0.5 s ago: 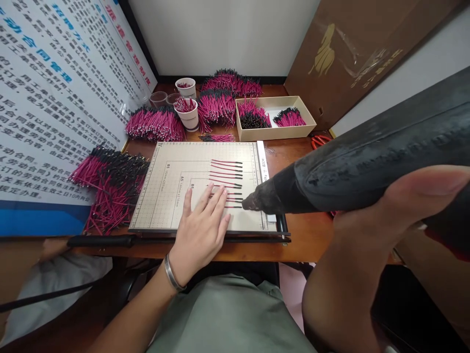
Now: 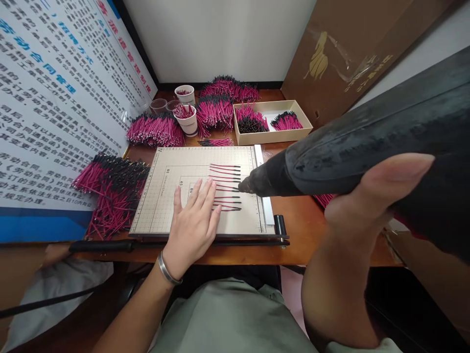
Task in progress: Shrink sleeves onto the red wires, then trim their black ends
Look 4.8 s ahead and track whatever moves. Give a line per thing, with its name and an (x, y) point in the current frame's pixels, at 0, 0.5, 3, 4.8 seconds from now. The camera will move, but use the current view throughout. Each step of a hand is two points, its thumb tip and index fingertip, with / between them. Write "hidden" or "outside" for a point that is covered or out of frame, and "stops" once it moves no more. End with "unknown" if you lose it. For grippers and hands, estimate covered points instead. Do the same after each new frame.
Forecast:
black heat gun: hidden (387, 128) hidden (364, 130)
left hand: (218, 208)/(217, 184) (222, 205)/(220, 183) (221, 167)/(220, 151) (220, 192)/(216, 172)

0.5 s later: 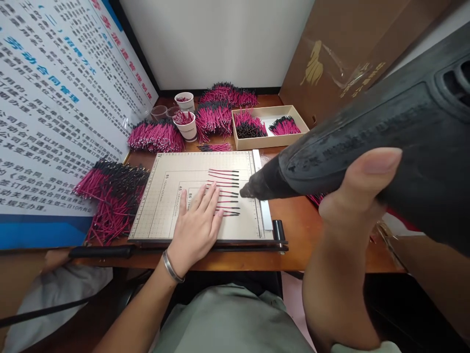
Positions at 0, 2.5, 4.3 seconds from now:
black heat gun: (375, 137) hidden (354, 138)
left hand: (220, 209)/(219, 187) (219, 171)/(218, 156) (218, 197)/(214, 176)

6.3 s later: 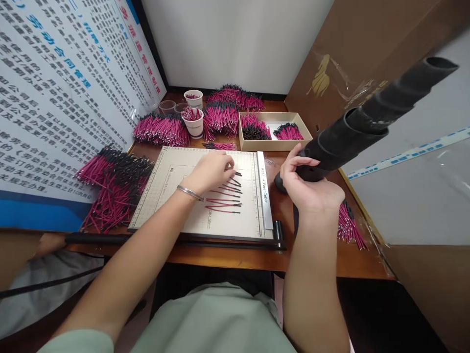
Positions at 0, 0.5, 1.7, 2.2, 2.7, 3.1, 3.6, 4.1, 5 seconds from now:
black heat gun: (339, 145) (327, 150) (324, 150) stops
small batch of sleeved red wires: (226, 192) (227, 205) (232, 188) (145, 116) (152, 122) (152, 123) hidden hidden hidden
small loose bunch of red wires: (220, 146) (220, 146) (220, 146) (220, 146) (220, 146) (220, 146) (220, 146) (220, 146) (233, 146)
left hand: (232, 170)/(231, 171) (227, 204)/(224, 206) (222, 192)/(227, 196) (155, 118)/(149, 120) (163, 121)/(154, 123) (163, 120)/(152, 125) (206, 120)/(196, 130) (213, 151)/(210, 154) (248, 127)/(236, 132)
right hand: (312, 157)/(312, 150) (308, 171)/(302, 156) (282, 205)/(267, 214) (290, 214)/(274, 222) unknown

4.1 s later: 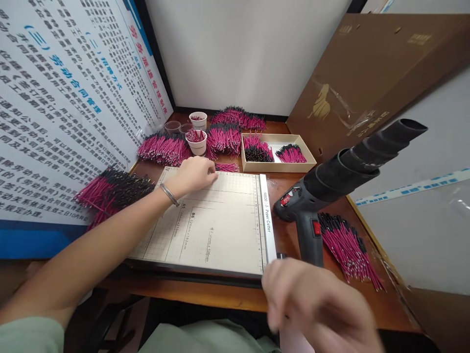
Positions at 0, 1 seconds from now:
small loose bunch of red wires: (225, 168) (235, 166)
left hand: (214, 173)/(211, 175) (250, 149)/(238, 152)

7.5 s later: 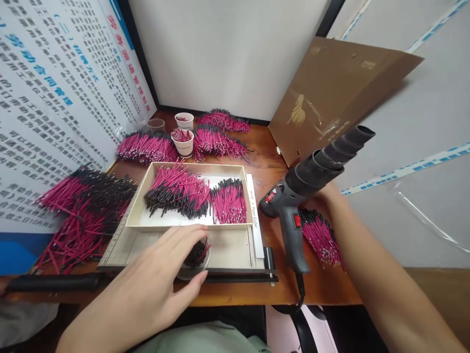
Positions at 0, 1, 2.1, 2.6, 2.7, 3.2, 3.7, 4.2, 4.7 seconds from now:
clear plastic cup for black clippings: (194, 255) (207, 250) (233, 247) stops
red-handled scissors: hidden (331, 246) hidden hidden hidden (329, 272) (315, 277) (284, 278) (272, 272)
single red wire with black end: hidden hidden hidden hidden hidden hidden hidden (222, 193) (235, 248)
left hand: (199, 263)/(211, 236) (211, 257)/(221, 229) (232, 197)/(229, 200) (228, 191)/(228, 195) (225, 191)/(225, 196) (172, 218)/(167, 219) (224, 197)/(221, 201) (224, 193)/(226, 196) (234, 244)/(243, 251)

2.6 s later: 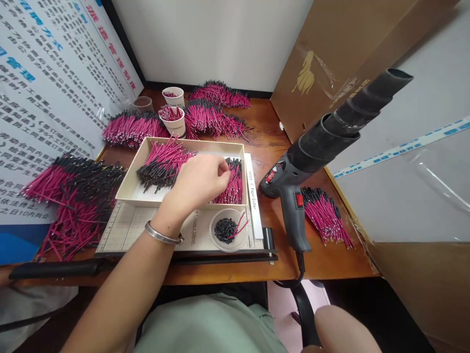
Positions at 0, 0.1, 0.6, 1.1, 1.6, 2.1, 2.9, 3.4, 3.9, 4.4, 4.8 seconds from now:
red-handled scissors: hidden hidden (335, 254) (317, 258) (284, 260) (270, 255) (263, 271) (257, 269) stops
single red wire with black end: hidden hidden hidden hidden (214, 173) (229, 232) (227, 233) stops
left hand: (224, 172)/(225, 177) (221, 173)/(222, 178) (164, 203)/(160, 204) (219, 179)/(217, 183) (216, 173)/(219, 176) (229, 228)/(238, 235) (227, 230)/(232, 233) stops

